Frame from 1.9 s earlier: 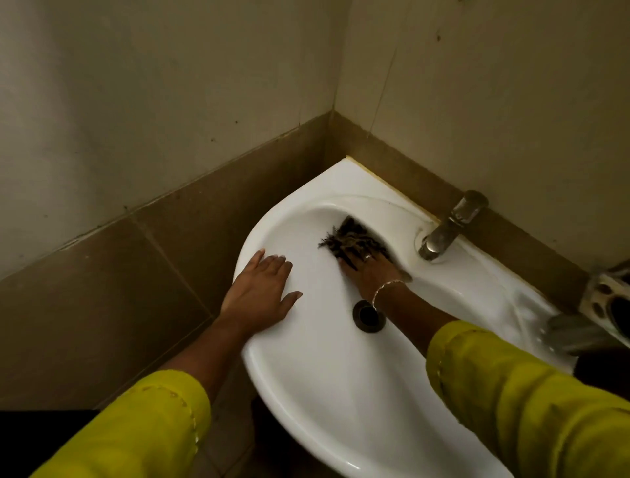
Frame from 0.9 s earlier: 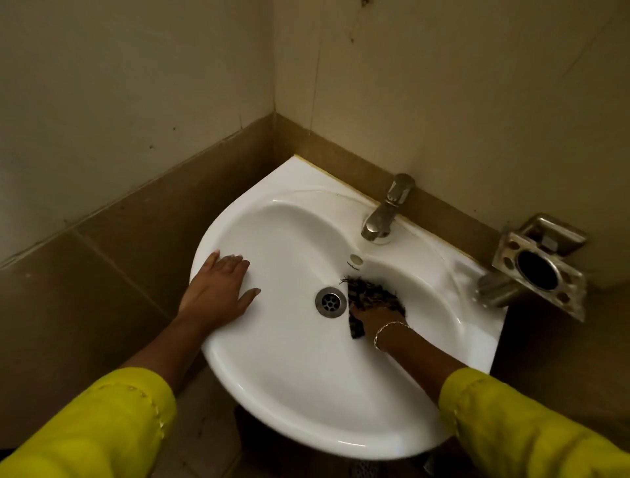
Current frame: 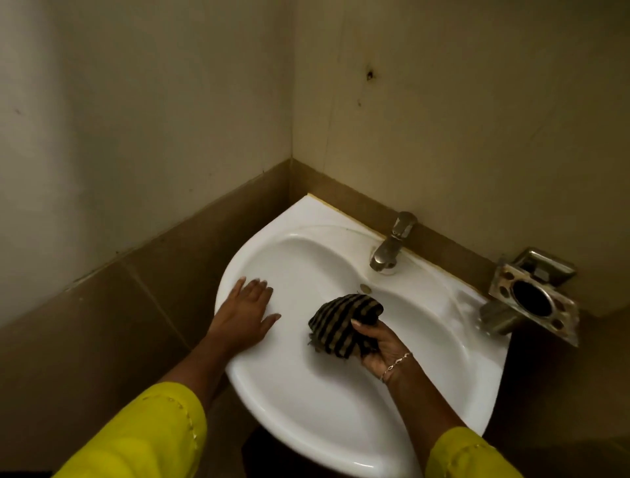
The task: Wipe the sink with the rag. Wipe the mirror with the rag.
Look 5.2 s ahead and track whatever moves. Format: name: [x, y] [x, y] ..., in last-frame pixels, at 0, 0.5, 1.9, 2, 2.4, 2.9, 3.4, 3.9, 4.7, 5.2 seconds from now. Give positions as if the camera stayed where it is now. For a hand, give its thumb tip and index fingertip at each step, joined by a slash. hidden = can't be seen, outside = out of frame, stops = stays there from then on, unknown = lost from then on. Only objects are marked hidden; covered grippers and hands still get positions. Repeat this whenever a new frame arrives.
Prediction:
dark striped rag: [345, 324] [382, 212] hidden hidden hidden hidden hidden hidden hidden hidden
left hand: [280, 306]/[259, 304] [361, 175]/[349, 124] unknown
right hand: [354, 330]/[340, 309] [385, 208]/[379, 192] unknown

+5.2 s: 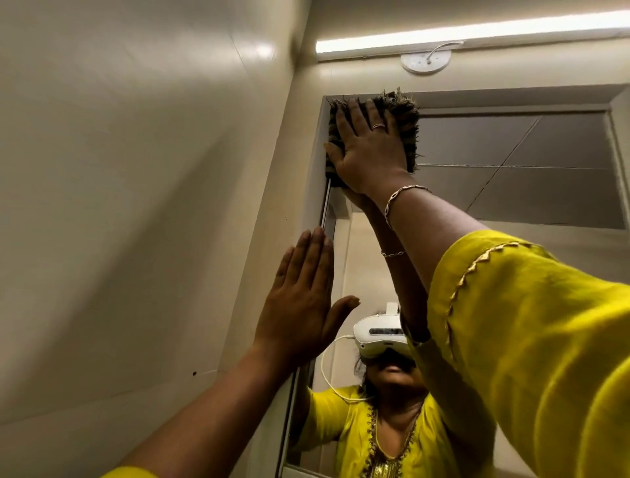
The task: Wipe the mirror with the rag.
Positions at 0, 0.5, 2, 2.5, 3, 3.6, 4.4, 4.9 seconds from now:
dark striped rag: [373, 140] [399, 142] [586, 149] [504, 151] [404, 153] [371, 156] [470, 167] [579, 164]
left hand: [356, 287]/[326, 238] [357, 288]/[326, 238] [371, 251]/[335, 208] [369, 247]/[329, 204] [358, 251]/[329, 206] [359, 235]/[328, 206] [369, 246]/[327, 209] [360, 251]/[326, 206]
right hand: [329, 141]/[339, 105] [357, 141]/[364, 104] [531, 137]/[568, 99] [454, 140]/[482, 102] [358, 147]/[377, 111] [328, 152]/[339, 119] [425, 162]/[436, 123] [525, 158]/[538, 118]

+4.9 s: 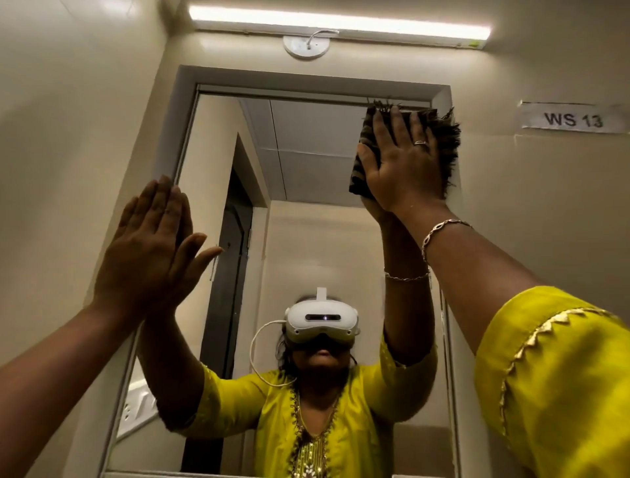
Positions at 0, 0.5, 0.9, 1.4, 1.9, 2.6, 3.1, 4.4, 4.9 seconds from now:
dark striped rag: [405, 153] [405, 163] [368, 167] [276, 161] [224, 159] [283, 182] [360, 187] [280, 202] [218, 196]
left hand: [209, 234]/[175, 187] [210, 247]/[177, 193] [208, 233]/[172, 185] [209, 234]/[169, 181] [176, 219]/[164, 180] [209, 233]/[171, 189] [205, 237]/[168, 190] [215, 238]/[170, 187] [176, 222]/[159, 179]
right hand: [362, 145]/[376, 109] [364, 151]/[387, 117] [325, 152]/[351, 119] [225, 151]/[250, 111] [172, 153]/[187, 113] [233, 182]/[249, 139] [312, 187]/[326, 147] [227, 193]/[256, 151] [170, 196]/[179, 149]

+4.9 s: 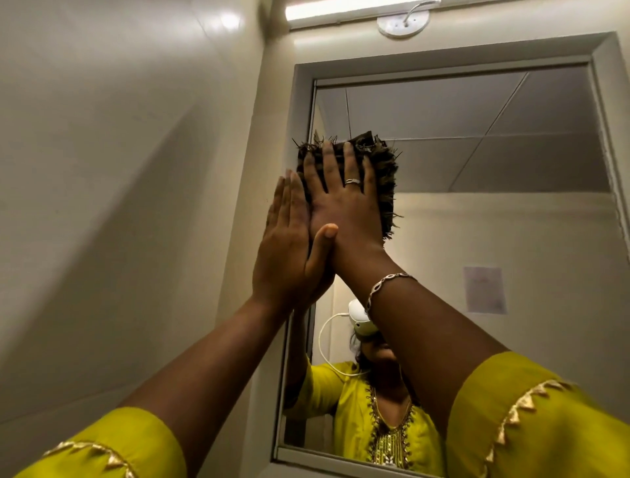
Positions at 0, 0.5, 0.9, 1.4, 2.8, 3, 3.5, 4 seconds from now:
dark striped rag: [346, 188] [391, 196] [471, 198] [570, 194] [384, 213] [356, 211] [369, 215] [493, 223]
left hand: [334, 214]/[298, 175] [350, 223]/[306, 184] [353, 227]/[303, 185] [346, 224]/[302, 184] [340, 221]/[307, 178] [336, 218]/[308, 177] [342, 223]/[312, 182] [351, 230]/[307, 187]
right hand: [303, 191]/[309, 144] [341, 199]/[353, 154] [417, 201]/[431, 158] [506, 193]/[520, 147] [329, 211]/[354, 175] [308, 228]/[314, 174] [322, 227]/[331, 188] [437, 226]/[448, 182]

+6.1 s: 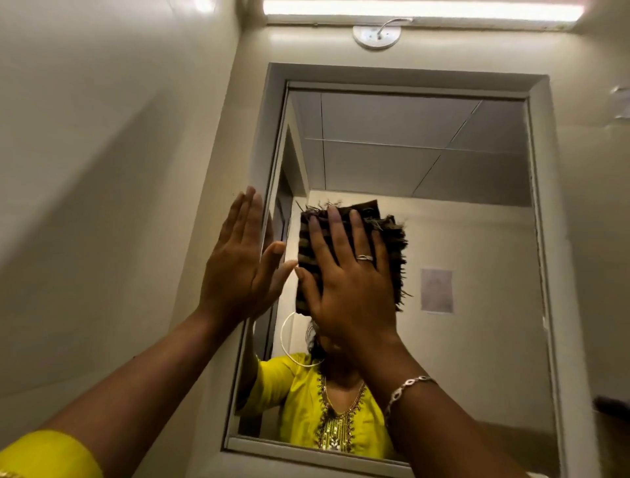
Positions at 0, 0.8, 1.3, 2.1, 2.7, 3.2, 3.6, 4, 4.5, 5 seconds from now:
dark striped rag: [350, 258] [514, 274] [479, 287] [304, 266] [387, 284] [513, 303] [512, 316] [399, 323] [297, 312] [328, 327]
left hand: [285, 236]/[256, 196] [298, 242]/[258, 199] [294, 245]/[261, 203] [268, 253]/[253, 210] [288, 276]/[254, 228] [232, 330]/[245, 255] [278, 308]/[248, 253] [279, 308]/[247, 254] [257, 303]/[246, 253] [273, 304]/[249, 255]
right hand: [304, 263]/[319, 218] [463, 270]/[475, 226] [428, 269]/[461, 231] [256, 280]/[276, 228] [341, 286]/[353, 240] [458, 300]/[473, 253] [455, 305]/[479, 262] [344, 314]/[371, 269] [253, 322]/[266, 268] [281, 338]/[294, 286]

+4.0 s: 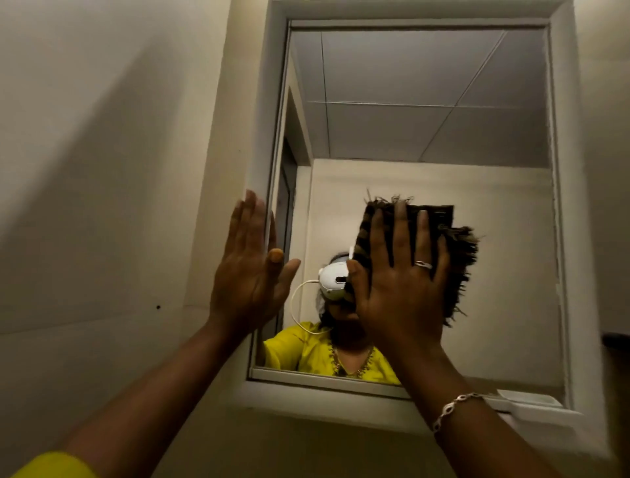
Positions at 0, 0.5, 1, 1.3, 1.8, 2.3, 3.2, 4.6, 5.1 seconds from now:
dark striped rag: [411, 261] [311, 257] [342, 269] [418, 278] [533, 286] [510, 308] [316, 300] [414, 363] [500, 371]
left hand: [293, 255]/[260, 202] [273, 241]/[259, 201] [289, 243]/[262, 202] [309, 247]/[261, 203] [240, 293]/[222, 237] [314, 248]/[270, 207] [274, 240]/[256, 203] [311, 345]/[277, 287] [309, 349]/[265, 291]
right hand: [357, 255]/[383, 212] [269, 266]/[279, 216] [297, 279]/[308, 232] [368, 285]/[378, 236] [477, 288]/[491, 237] [449, 297]/[478, 252] [263, 324]/[266, 270] [413, 397]/[369, 391] [514, 405]/[457, 397]

